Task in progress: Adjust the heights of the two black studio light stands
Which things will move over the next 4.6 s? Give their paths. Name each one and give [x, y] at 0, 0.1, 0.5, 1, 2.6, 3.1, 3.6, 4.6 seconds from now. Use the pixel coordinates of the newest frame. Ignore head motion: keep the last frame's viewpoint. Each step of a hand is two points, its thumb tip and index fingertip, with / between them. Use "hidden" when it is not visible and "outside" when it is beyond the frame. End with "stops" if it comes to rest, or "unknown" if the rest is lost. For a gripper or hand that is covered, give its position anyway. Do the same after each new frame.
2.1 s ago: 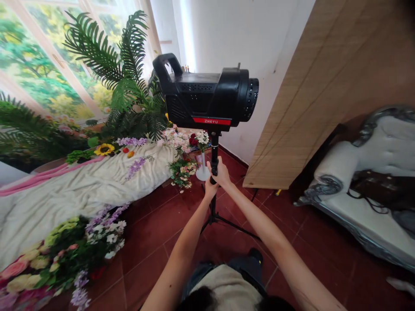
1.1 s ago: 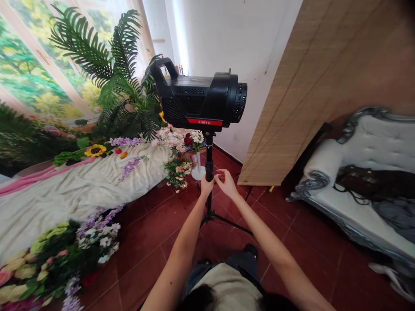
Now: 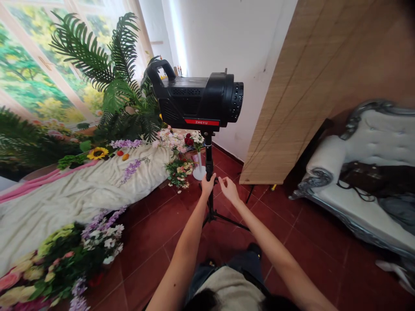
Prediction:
right hand: [220, 179]/[221, 183] [220, 178]/[222, 183] [219, 178]/[221, 183] [216, 180]/[219, 182] outside outside outside unknown

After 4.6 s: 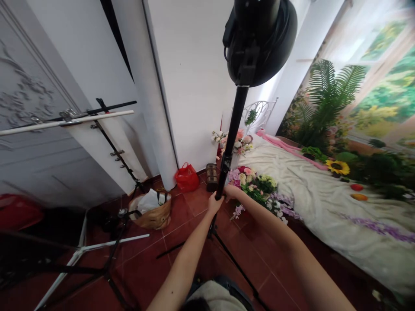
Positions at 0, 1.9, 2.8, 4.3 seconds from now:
black light stand with round reflector lamp: [232, 134] [233, 138] [238, 122] [228, 172]

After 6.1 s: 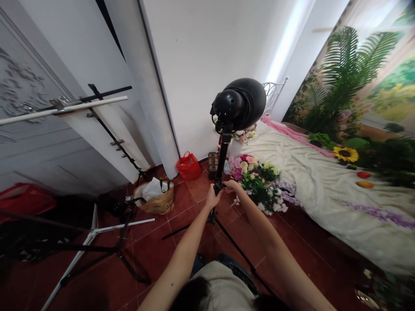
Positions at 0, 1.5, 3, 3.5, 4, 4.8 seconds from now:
black light stand with round reflector lamp: [222, 158] [221, 160] [257, 239] hidden hidden hidden
right hand: [221, 181]/[224, 186] [222, 178]/[223, 185] outside unknown

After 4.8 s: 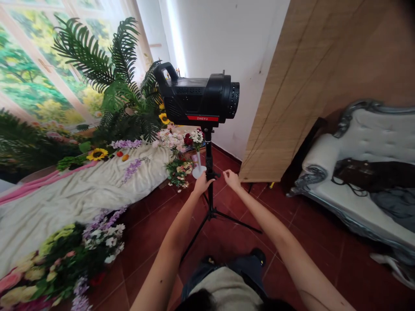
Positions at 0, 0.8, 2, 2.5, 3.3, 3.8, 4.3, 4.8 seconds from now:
black light stand with ZHEYU studio light: [208, 145] [208, 145] [207, 116] stops
right hand: [224, 172]/[222, 175] [206, 170]/[208, 160] [200, 143]/[204, 142] [222, 174]/[221, 170] [220, 171]/[220, 177] [220, 172]/[220, 177] [219, 173]/[220, 176] [220, 172]/[215, 175]

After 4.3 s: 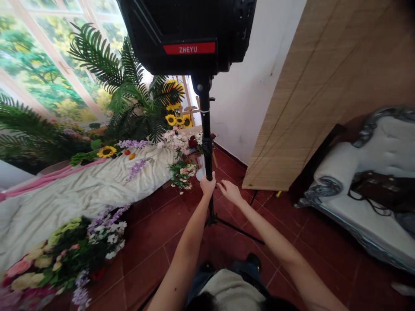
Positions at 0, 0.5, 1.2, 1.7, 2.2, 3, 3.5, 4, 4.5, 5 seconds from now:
left hand: [215, 173]/[214, 179] [214, 173]/[213, 179] [199, 222]/[200, 225] unknown
right hand: [218, 185]/[219, 187] [219, 183]/[215, 185] [214, 251]/[213, 258] outside outside unknown

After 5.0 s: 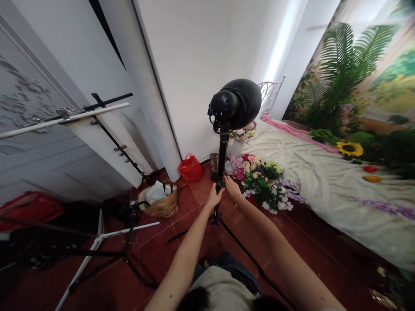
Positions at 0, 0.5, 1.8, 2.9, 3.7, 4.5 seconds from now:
black light stand with round reflector lamp: [222, 158] [222, 158] [222, 158] [225, 126] [224, 129] [222, 130]
left hand: [224, 189]/[220, 185] [224, 189]/[221, 185] [223, 192]/[221, 185] [226, 180]/[224, 181] stops
right hand: [226, 185]/[223, 178] [228, 186]/[226, 184] [214, 183]/[215, 182] [212, 157]/[215, 164] [228, 180]/[226, 182] [225, 180]/[226, 186]

